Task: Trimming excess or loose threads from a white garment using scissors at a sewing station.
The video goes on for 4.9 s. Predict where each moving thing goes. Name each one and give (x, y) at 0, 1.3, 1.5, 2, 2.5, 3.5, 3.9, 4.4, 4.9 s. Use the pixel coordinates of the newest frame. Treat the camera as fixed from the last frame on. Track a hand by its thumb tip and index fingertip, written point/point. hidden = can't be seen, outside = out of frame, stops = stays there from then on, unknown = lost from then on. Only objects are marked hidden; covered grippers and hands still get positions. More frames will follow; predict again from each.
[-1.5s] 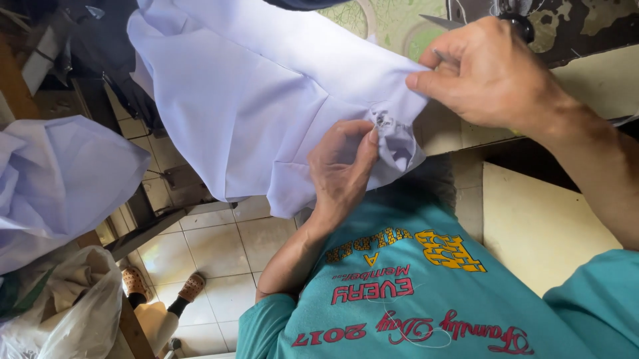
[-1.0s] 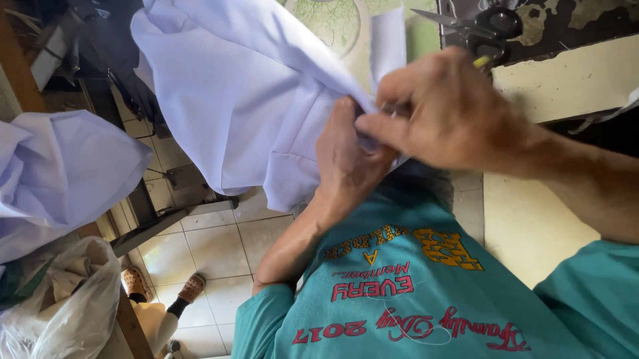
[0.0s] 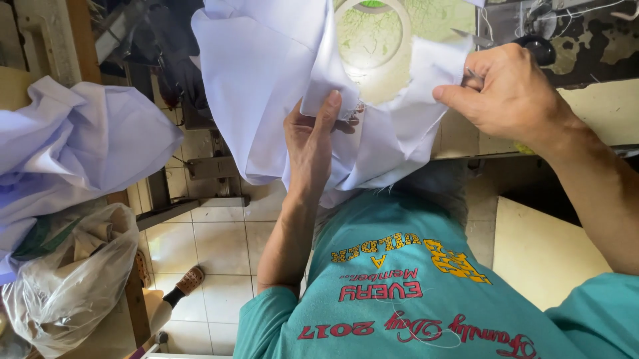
white collared garment: (295, 100) (338, 104) (338, 130) (341, 116) (338, 112) (336, 107) stops
scissors with yellow-wrapped handles: (519, 143) (550, 67) (556, 53) (552, 99) (540, 90) (525, 87) (531, 91) (495, 106) (528, 80)
left hand: (337, 93)/(350, 103) (349, 92)/(354, 81) (383, 87)/(385, 24) (403, 39)/(386, 32) (405, 37)/(387, 38) (407, 41)/(386, 42) (408, 42)/(390, 42) (409, 30)/(385, 28) (415, 25)/(381, 26)
right hand: (441, 94)/(474, 105) (433, 48)/(443, 43) (427, 61)/(437, 48) (438, 96)/(454, 106) (415, 78)/(441, 83) (411, 68)/(429, 85) (401, 77)/(431, 90) (384, 102)/(413, 111) (399, 79)/(427, 81)

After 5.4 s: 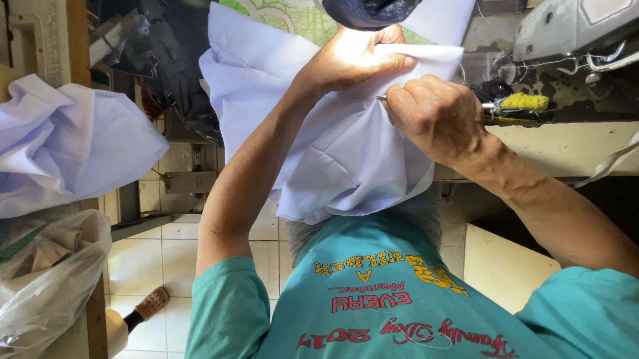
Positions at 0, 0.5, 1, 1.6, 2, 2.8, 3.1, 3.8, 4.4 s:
scissors with yellow-wrapped handles: (489, 109) (461, 138) (492, 115) (481, 114) (481, 119) (499, 121) (494, 125) (489, 119) (487, 120)
left hand: (406, 63)/(380, 58) (413, 48)/(383, 51) (418, 48)/(383, 47) (418, 49)/(385, 50) (419, 50)/(384, 50) (407, 52)/(370, 49) (411, 50)/(377, 48) (409, 52)/(380, 48) (420, 40)/(416, 24)
right hand: (397, 90)/(411, 111) (378, 136)/(394, 152) (392, 106)/(404, 110) (403, 88)/(408, 114) (372, 112)/(402, 116) (422, 104)/(430, 118) (395, 104)/(415, 106) (384, 99)/(409, 110) (408, 95)/(416, 113)

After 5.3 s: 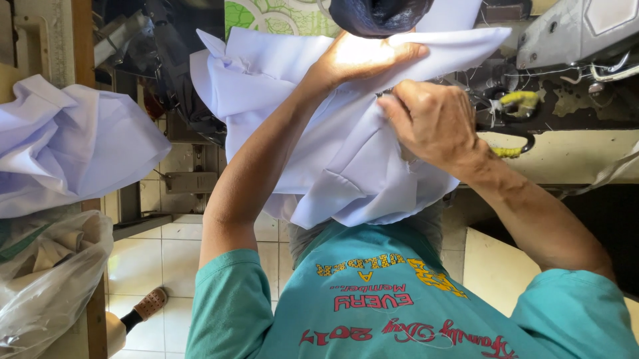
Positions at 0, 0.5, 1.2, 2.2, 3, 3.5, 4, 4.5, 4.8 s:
scissors with yellow-wrapped handles: (483, 120) (459, 131) (492, 130) (451, 143) (483, 120) (479, 119) (440, 137) (479, 117) (468, 114)
left hand: (423, 47)/(406, 49) (402, 56)/(389, 43) (407, 56)/(387, 52) (414, 43)/(404, 13) (418, 48)/(405, 16) (415, 48)/(405, 21) (382, 46)/(372, 23) (392, 46)/(383, 20) (391, 46)/(383, 23)
right hand: (382, 101)/(406, 114) (382, 120)/(398, 135) (399, 106)/(419, 108) (365, 140)/(391, 150) (388, 102)/(414, 109) (386, 94)/(410, 110) (367, 127)/(386, 137) (390, 102)/(404, 107) (382, 99)/(402, 107)

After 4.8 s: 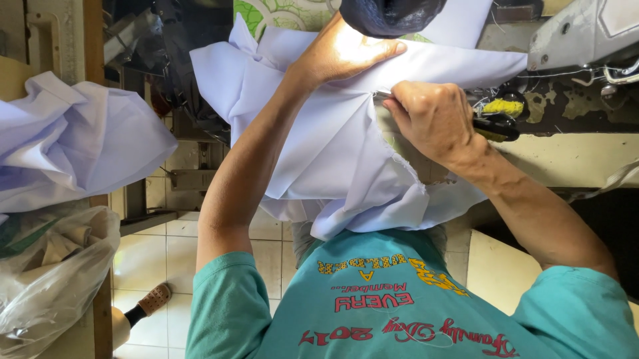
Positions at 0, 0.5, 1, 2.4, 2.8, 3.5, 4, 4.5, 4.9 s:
white collared garment: (335, 130) (335, 130) (334, 131) (287, 134) (285, 135) (285, 135) (272, 137) stops
scissors with yellow-wrapped handles: (475, 116) (472, 105) (483, 105) (448, 119) (442, 119) (455, 116) (451, 107) (438, 120) (424, 118)
left hand: (399, 46)/(391, 23) (399, 45)/(389, 19) (396, 44)/(385, 21) (336, 136)/(347, 122) (337, 135)/(346, 124) (337, 134)/(344, 130) (319, 124)/(322, 125) (317, 141)/(329, 119) (323, 138)/(328, 120)
right hand: (388, 99)/(409, 108) (384, 93)/(406, 108) (388, 96)/(407, 99) (367, 120)/(386, 124) (367, 119)/(380, 123) (363, 111)/(381, 111) (358, 108)/(383, 91) (357, 116)/(370, 120) (353, 118)/(359, 121)

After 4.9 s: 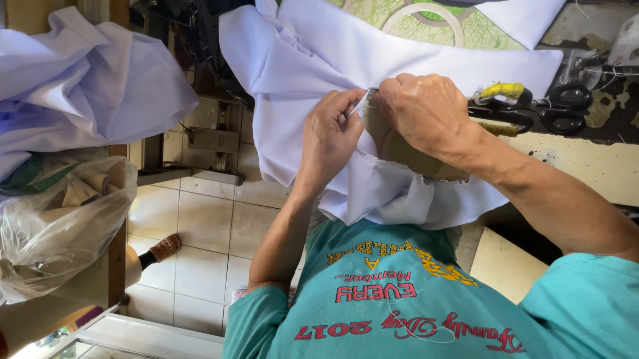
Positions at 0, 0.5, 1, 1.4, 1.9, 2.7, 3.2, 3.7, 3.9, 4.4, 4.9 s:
white collared garment: (300, 110) (288, 102) (283, 103) (280, 106) (275, 106) (272, 98) (257, 105) stops
scissors with yellow-wrapped handles: (471, 108) (477, 95) (478, 94) (474, 105) (444, 95) (450, 80) (452, 90) (430, 86) (433, 88) (439, 74) (442, 73)
left hand: (354, 116)/(363, 96) (343, 98)/(338, 103) (351, 98)/(337, 87) (330, 93)/(337, 82) (332, 90)/(337, 85) (325, 98)/(323, 101) (311, 111)/(312, 118) (311, 108)/(315, 116) (310, 110)/(313, 116) (300, 119)/(304, 98) (312, 88)/(312, 87)
right hand: (391, 97)/(396, 101) (381, 80)/(401, 62) (381, 77)/(406, 64) (382, 85)/(386, 87) (361, 83)/(368, 88) (367, 60)/(380, 57) (359, 81)/(369, 85) (344, 91)/(357, 93) (343, 83)/(360, 87) (347, 69)/(367, 53) (356, 58)/(355, 54)

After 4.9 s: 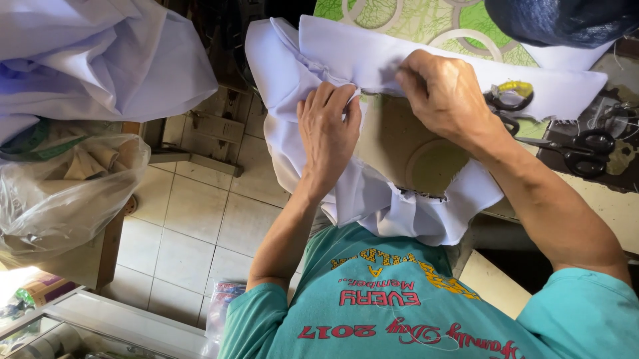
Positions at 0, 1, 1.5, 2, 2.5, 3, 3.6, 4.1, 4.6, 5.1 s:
white collared garment: (294, 102) (289, 102) (282, 97) (278, 98) (275, 99) (277, 97) (274, 97) (271, 96) stops
scissors with yellow-wrapped handles: (486, 104) (457, 115) (469, 99) (460, 99) (442, 92) (445, 94) (454, 86) (434, 94) (429, 94) (443, 91)
left hand: (351, 97)/(353, 97) (351, 97)/(356, 96) (321, 97)/(329, 94) (335, 92)/(337, 86) (335, 92)/(338, 88) (337, 93)/(339, 89) (317, 103)/(318, 107) (321, 102)/(322, 105) (321, 104)/(321, 106) (320, 110)/(319, 109)
right hand: (403, 76)/(400, 70) (384, 94)/(386, 104) (386, 72)/(403, 76) (372, 88)/(380, 89) (359, 82)/(372, 92) (357, 76)/(375, 86) (370, 75)/(385, 87) (352, 85)/(356, 90) (344, 83)/(360, 98) (354, 81)/(367, 78)

